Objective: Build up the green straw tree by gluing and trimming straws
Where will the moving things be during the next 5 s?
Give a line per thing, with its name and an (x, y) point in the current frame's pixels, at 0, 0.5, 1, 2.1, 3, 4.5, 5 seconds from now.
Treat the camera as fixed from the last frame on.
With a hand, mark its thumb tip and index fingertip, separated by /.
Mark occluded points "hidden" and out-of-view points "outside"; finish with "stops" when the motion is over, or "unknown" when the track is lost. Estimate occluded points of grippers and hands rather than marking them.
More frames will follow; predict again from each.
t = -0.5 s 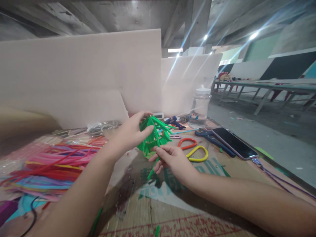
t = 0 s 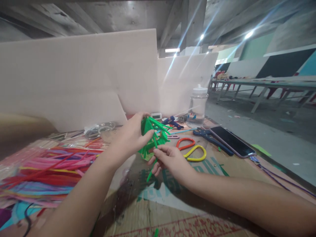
green straw piece: (153, 167) (153, 167) (153, 167) (148, 158) (144, 157) stops
left hand: (152, 129)/(149, 116) (152, 129)/(150, 116) (152, 126)/(150, 117) (151, 130)/(149, 117) (152, 132)/(153, 120) (149, 122)/(151, 117) (136, 113)/(139, 122)
right hand: (152, 148)/(152, 155) (152, 145)/(154, 150) (151, 145)/(154, 150) (153, 154)/(158, 163) (159, 128)/(160, 127) (159, 128)/(159, 127) (160, 125)/(160, 124)

